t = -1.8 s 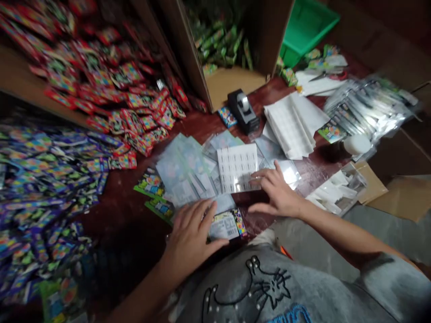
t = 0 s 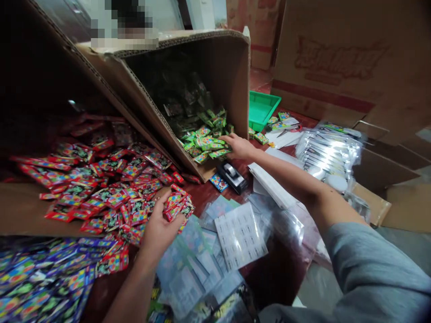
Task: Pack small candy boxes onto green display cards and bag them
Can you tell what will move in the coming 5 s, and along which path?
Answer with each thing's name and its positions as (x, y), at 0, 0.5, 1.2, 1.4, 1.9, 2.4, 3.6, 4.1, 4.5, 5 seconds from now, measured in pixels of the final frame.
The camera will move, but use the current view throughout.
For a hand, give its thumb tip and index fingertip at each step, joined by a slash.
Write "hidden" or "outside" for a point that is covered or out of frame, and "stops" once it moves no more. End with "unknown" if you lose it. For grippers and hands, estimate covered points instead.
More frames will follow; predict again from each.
red candy box: (176, 206) (191, 233) (268, 292) stops
green candy box: hidden (264, 157) (272, 233) (270, 233) (262, 235) (260, 280) (244, 276) (242, 276) (239, 275) (243, 287)
left hand: (181, 211)/(173, 191) (198, 231)/(181, 216) (259, 234)/(258, 213) (267, 248)/(256, 214) (255, 244)/(242, 229) (252, 274)/(240, 257) (238, 270)/(229, 256) (245, 284)/(232, 265) (245, 278)/(226, 262) (244, 283)/(231, 267)
right hand: (227, 154)/(219, 138) (264, 169)/(266, 152) (275, 249)/(279, 224) (286, 244)/(282, 234) (257, 234)/(263, 217) (256, 273)/(256, 254) outside/(243, 257) (259, 270)/(256, 252) (259, 281)/(260, 255) (249, 285)/(245, 262)

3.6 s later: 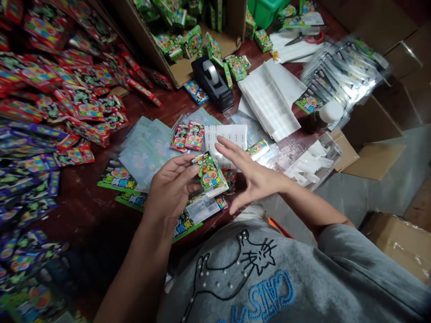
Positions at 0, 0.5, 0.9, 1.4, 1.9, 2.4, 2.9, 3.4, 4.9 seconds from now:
green candy box: (209, 174) (206, 172) (203, 170) (205, 180) (208, 180) (207, 181) (208, 180) (214, 185) (209, 174)
left hand: (203, 167)/(196, 159) (209, 178)/(198, 165) (208, 173)/(190, 161) (207, 177)/(196, 166) (205, 174)/(199, 164) (206, 176)/(198, 163) (209, 175)/(196, 162) (219, 182)/(207, 163) (178, 154)/(184, 154)
right hand: (224, 206)/(208, 154) (223, 168)/(224, 158) (220, 172)/(227, 160) (210, 176)/(211, 163) (212, 177)/(211, 164) (215, 177)/(210, 165) (215, 173)/(199, 161) (212, 168)/(214, 166) (226, 186)/(234, 174)

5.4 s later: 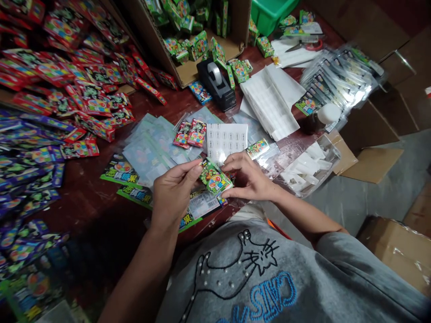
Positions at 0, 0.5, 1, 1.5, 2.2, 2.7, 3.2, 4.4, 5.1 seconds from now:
red candy box: (227, 181) (227, 181) (227, 181) (227, 181) (227, 181) (227, 181) hidden (223, 167) (239, 182)
green candy box: (215, 179) (220, 177) (226, 179) (227, 177) (216, 165) (217, 169) (217, 166) (246, 177) (252, 180)
left hand: (204, 166)/(200, 161) (214, 165)/(209, 162) (223, 165)/(217, 162) (221, 163)/(216, 161) (203, 161)/(195, 154) (206, 165)/(202, 167) unknown
right hand: (223, 200)/(224, 176) (236, 193)/(233, 192) (242, 192)/(236, 193) (241, 193)/(237, 193) (233, 167)/(229, 157) (228, 165)/(221, 153) (223, 171)/(219, 150) (240, 189)/(252, 160) (253, 194)/(248, 165)

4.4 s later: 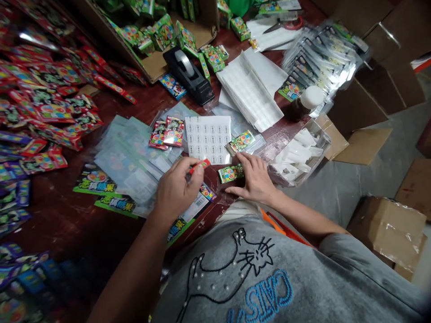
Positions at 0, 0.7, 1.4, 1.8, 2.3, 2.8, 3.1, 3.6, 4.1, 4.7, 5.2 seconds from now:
bagged green display card: (185, 215) (181, 209) (181, 213) (186, 213) (191, 204) (196, 199) (204, 191) (198, 194) (198, 192) (198, 194) (203, 189)
red candy box: (199, 167) (221, 180) (213, 197) (209, 193) (208, 189) hidden hidden hidden hidden hidden hidden
green candy box: (231, 173) (236, 176) (229, 186) (228, 182) (221, 184) (216, 184) hidden hidden hidden hidden hidden
left hand: (202, 168)/(201, 164) (224, 186)/(218, 165) (196, 218)/(188, 194) (198, 218)/(187, 192) (206, 206)/(199, 184) (208, 199)/(195, 176) (196, 179)/(171, 164) (178, 178)/(179, 171) (173, 171)/(172, 166) (182, 168)/(182, 169) (191, 169)/(190, 172)
right hand: (225, 187)/(236, 155) (240, 190)/(229, 161) (230, 206)/(211, 185) (229, 201)/(212, 181) (225, 202)/(203, 178) (222, 200)/(198, 178) (200, 175)/(194, 155) (196, 173)/(194, 160) (198, 168)/(197, 165) (188, 163)/(199, 164) (194, 127)/(197, 128)

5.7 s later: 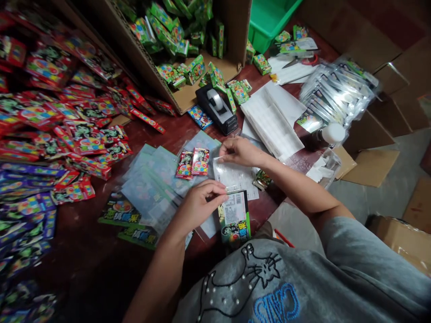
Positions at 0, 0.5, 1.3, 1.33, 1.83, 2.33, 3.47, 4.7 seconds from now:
bagged green display card: (234, 218) (221, 214) (221, 214) (221, 214) (223, 217) (226, 231) (216, 236) (206, 269)
left hand: (227, 195)/(225, 197) (213, 165)/(211, 159) (211, 156)/(210, 146) (212, 156)/(210, 146) (208, 191)/(212, 189) (214, 206)/(211, 198) (207, 245)/(194, 240) (189, 248)/(187, 243)
right hand: (218, 161)/(222, 160) (218, 165)/(217, 158) (216, 154)/(210, 141) (216, 155)/(208, 139) (225, 175)/(217, 148) (219, 202)/(204, 173) (218, 212)/(221, 173) (203, 235)/(194, 190)

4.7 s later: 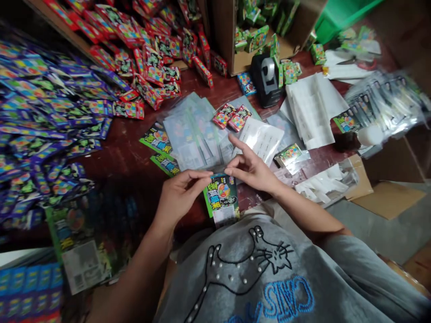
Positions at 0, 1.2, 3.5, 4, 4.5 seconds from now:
bagged green display card: (222, 198) (83, 223) hidden hidden hidden
stack of bagged display cards: (84, 242) (84, 242) (139, 246) hidden outside
right hand: (226, 172)/(228, 136) (107, 160)/(119, 156) (178, 231)/(126, 223) outside outside

